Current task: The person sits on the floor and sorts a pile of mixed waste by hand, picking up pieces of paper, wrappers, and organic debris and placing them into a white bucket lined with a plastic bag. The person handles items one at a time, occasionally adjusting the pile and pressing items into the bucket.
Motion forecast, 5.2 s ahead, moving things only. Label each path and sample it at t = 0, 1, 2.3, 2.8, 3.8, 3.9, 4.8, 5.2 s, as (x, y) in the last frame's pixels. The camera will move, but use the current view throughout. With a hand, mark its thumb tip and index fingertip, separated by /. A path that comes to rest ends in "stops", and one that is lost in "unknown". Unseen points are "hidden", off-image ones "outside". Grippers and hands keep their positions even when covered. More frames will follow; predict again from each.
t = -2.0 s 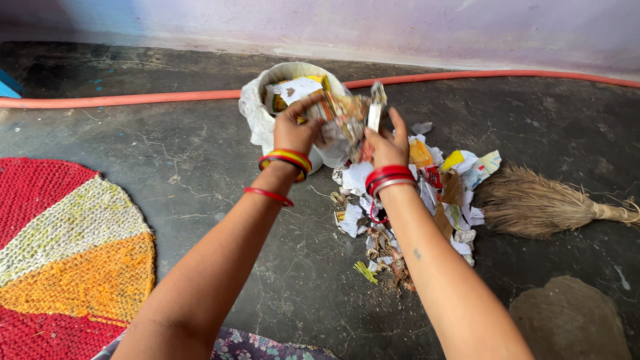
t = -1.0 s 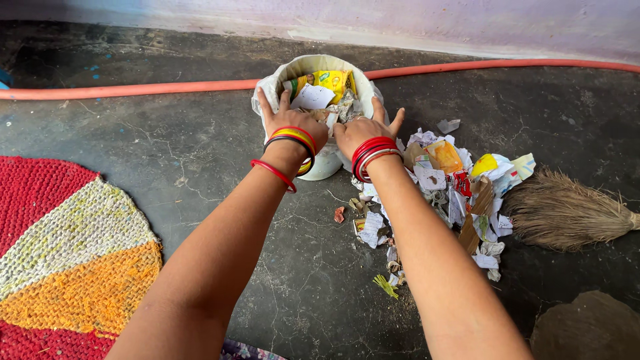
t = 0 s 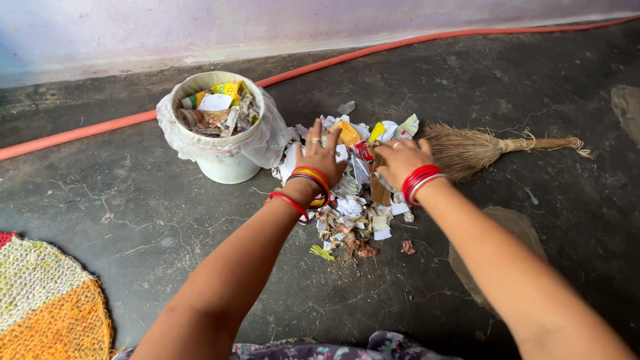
brown cardboard piece: (380, 185) (386, 157) (369, 149) (316, 95) (248, 112) stops
left hand: (347, 166)/(337, 128) (394, 177)/(378, 152) (362, 156)/(348, 148) (308, 101)/(296, 88) (229, 118)/(228, 121) (230, 117)/(230, 120) (242, 135)/(240, 131) (250, 124)/(248, 119)
right hand: (379, 170)/(377, 149) (380, 190)/(404, 164) (384, 174)/(383, 153) (340, 145)/(344, 123) (283, 147)/(285, 120) (284, 145)/(286, 119) (285, 147)/(289, 122) (268, 141)/(276, 122)

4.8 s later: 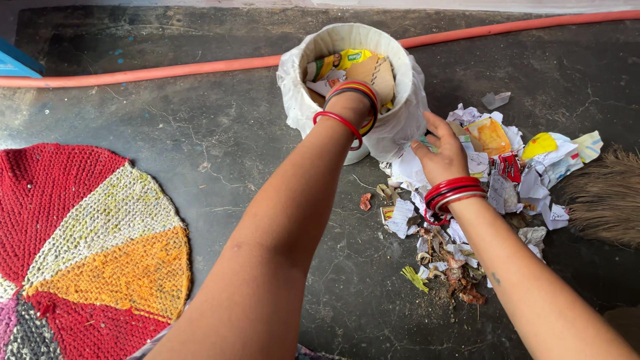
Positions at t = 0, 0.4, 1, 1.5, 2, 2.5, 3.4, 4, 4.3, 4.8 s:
brown cardboard piece: (371, 78) (361, 75) (361, 65) (367, 55) (391, 48) (403, 47) (397, 74) stops
white paper with green scribbles: hidden hidden hidden hidden hidden hidden hidden (431, 165) (436, 162) (448, 155)
left hand: (362, 114)/(360, 107) (379, 106)/(376, 97) (382, 117)/(379, 105) (391, 83)/(388, 83) (394, 71)/(386, 73) (390, 65)/(385, 45) (416, 163)/(413, 127) (415, 179)/(403, 148) (415, 158)/(404, 145) (420, 143)/(409, 139)
right hand: (413, 145)/(427, 114) (393, 131)/(407, 108) (395, 111)/(398, 96) (396, 99)/(398, 81) (394, 88)/(399, 68) (398, 88)/(412, 67) (422, 145)/(427, 120) (428, 176)/(431, 140) (438, 161)/(442, 143) (473, 129)/(471, 127)

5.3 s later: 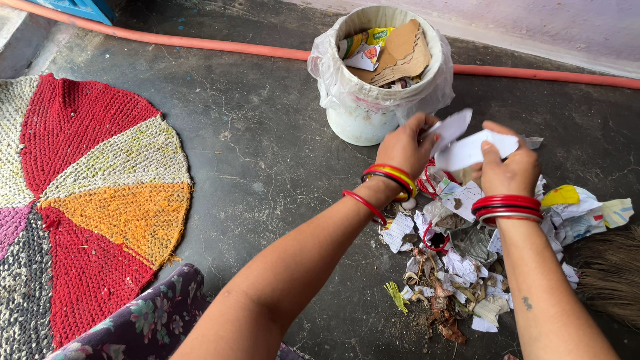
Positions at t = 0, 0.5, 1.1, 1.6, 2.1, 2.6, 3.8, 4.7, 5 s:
white paper with green scribbles: (449, 130) (421, 27) (387, 60) (367, 51) (382, 60) (382, 60) (382, 60) (382, 60) hidden
white paper strip: (476, 150) (446, 39) (414, 53) (393, 63) (408, 78) stops
red rope: (431, 200) (431, 200) (431, 200) (431, 200) (431, 200) (431, 200) (460, 156) (580, 53) outside
left hand: (438, 135)/(434, 125) (404, 49)/(412, 42) (386, 86)/(370, 95) (390, 77)/(371, 91) (401, 108)/(393, 67) (403, 196)/(406, 153) (456, 190)/(422, 134) (510, 106)/(503, 78) (429, 27)/outside
right hand: (484, 143)/(485, 126) (449, 54)/(454, 27) (381, 122)/(396, 102) (376, 115)/(394, 76) (394, 147)/(414, 81) (423, 204)/(431, 161) (484, 161)/(492, 157) (503, 161)/(511, 145) (441, 150)/(448, 135)

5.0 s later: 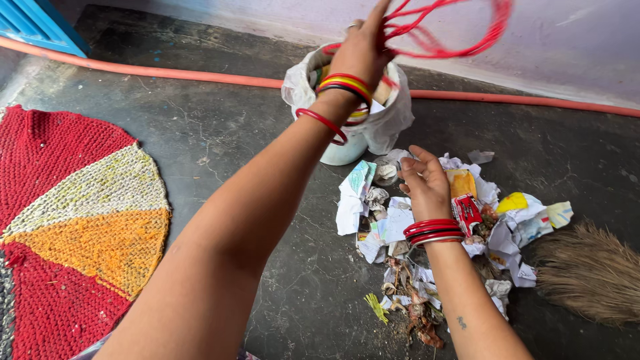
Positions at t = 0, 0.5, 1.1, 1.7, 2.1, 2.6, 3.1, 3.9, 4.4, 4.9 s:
red rope: (440, 28) (388, 73) (391, 61) (375, 59) (383, 61) (358, 69) (362, 84) (358, 71) stops
white paper with blue-green drawing: (354, 194) (354, 194) (354, 194) (354, 194) (354, 194) (354, 194) (354, 194) (356, 162) (363, 174) (399, 139)
crumpled newspaper ball: (376, 198) (376, 198) (376, 198) (376, 198) (376, 198) (376, 198) (376, 198) (376, 198) (389, 174) (425, 145)
left hand: (387, 59)/(385, 2) (354, 85)/(354, 52) (362, 110)/(360, 102) (365, 83)/(361, 80) (389, 65)/(396, 50) (380, 77)/(369, 85) (370, 90)/(359, 91) (357, 197)/(372, 171) (360, 193)/(361, 178) (390, 169)/(398, 151)
right hand: (406, 164)/(412, 150) (384, 124)/(412, 90) (366, 93)/(376, 88) (366, 108)/(370, 88) (358, 93)/(366, 82) (379, 80)/(380, 80) (389, 74)/(380, 62) (387, 196)/(381, 191) (395, 202)/(388, 187) (422, 176)/(427, 156)

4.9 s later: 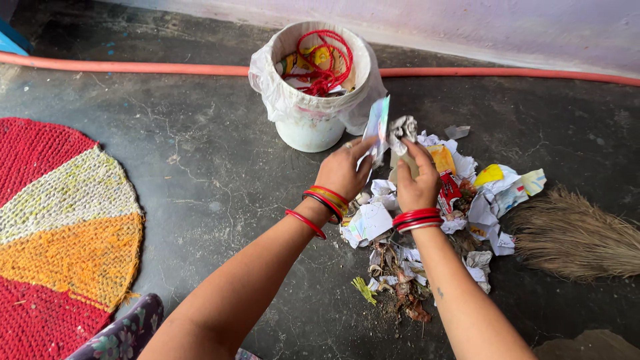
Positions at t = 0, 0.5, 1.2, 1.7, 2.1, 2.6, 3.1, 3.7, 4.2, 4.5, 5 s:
white paper with blue-green drawing: (376, 128) (330, 25) (304, 80) stops
crumpled newspaper ball: (403, 130) (371, 46) (307, 55) stops
clear plastic cup: (369, 154) (369, 154) (369, 154) (373, 158) (374, 154) (396, 144) (392, 84) (329, 68) stops
crumpled white tissue: (370, 155) (370, 155) (370, 155) (370, 155) (372, 153) (388, 147) (354, 67) (312, 75) (289, 71) stops
left hand: (370, 158)/(377, 138) (335, 80)/(328, 39) (344, 171)/(353, 139) (349, 196)/(353, 182) (365, 167)/(363, 155) (381, 156)/(374, 149) (346, 83)/(338, 79) (310, 83)/(304, 82) (352, 172)/(353, 158) (345, 209)/(340, 182) (340, 201)/(342, 196)
right hand: (403, 161)/(406, 141) (357, 98)/(371, 59) (387, 163)/(386, 148) (380, 178)/(383, 166) (379, 180)/(382, 164) (397, 175)/(407, 152) (385, 128)/(403, 99) (368, 116)/(375, 95) (366, 180)/(371, 167) (362, 210)/(363, 179) (362, 223)/(366, 193)

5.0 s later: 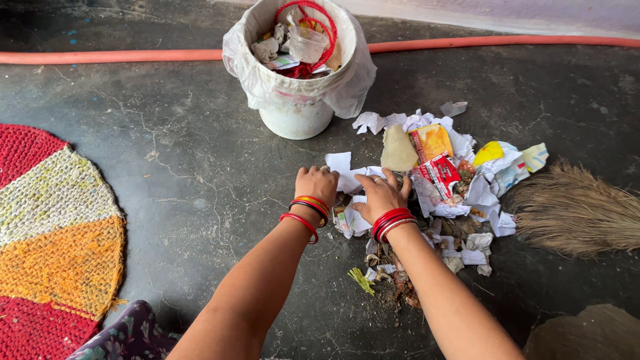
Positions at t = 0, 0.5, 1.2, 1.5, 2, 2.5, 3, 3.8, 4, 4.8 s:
folded white paper scrap: (350, 180) (350, 171) (362, 95) (323, 27) (282, 43) stops
square white paper with writing: (358, 214) (367, 207) (384, 129) (349, 69) (319, 60) (319, 60) (319, 60) (319, 60) (319, 60) hidden
translucent plastic wrapper: (364, 191) (364, 191) (364, 191) (364, 191) (364, 191) (363, 184) (386, 159) hidden outside (305, 28)
left hand: (332, 186)/(333, 181) (335, 169)/(342, 166) (343, 110)/(343, 96) (311, 52)/(309, 32) (323, 94)/(324, 68) (351, 195)/(358, 169) (367, 157)/(364, 151) (311, 59)/(314, 40) (272, 31)/(272, 16) (307, 76)/(300, 79)
right hand: (355, 207)/(357, 176) (379, 198)/(379, 193) (407, 127)/(406, 125) (374, 72)/(373, 69) (365, 101)/(363, 90) (368, 187)/(373, 175) (387, 160)/(390, 146) (372, 126)/(403, 74) (364, 122)/(396, 68) (307, 124)/(319, 74)

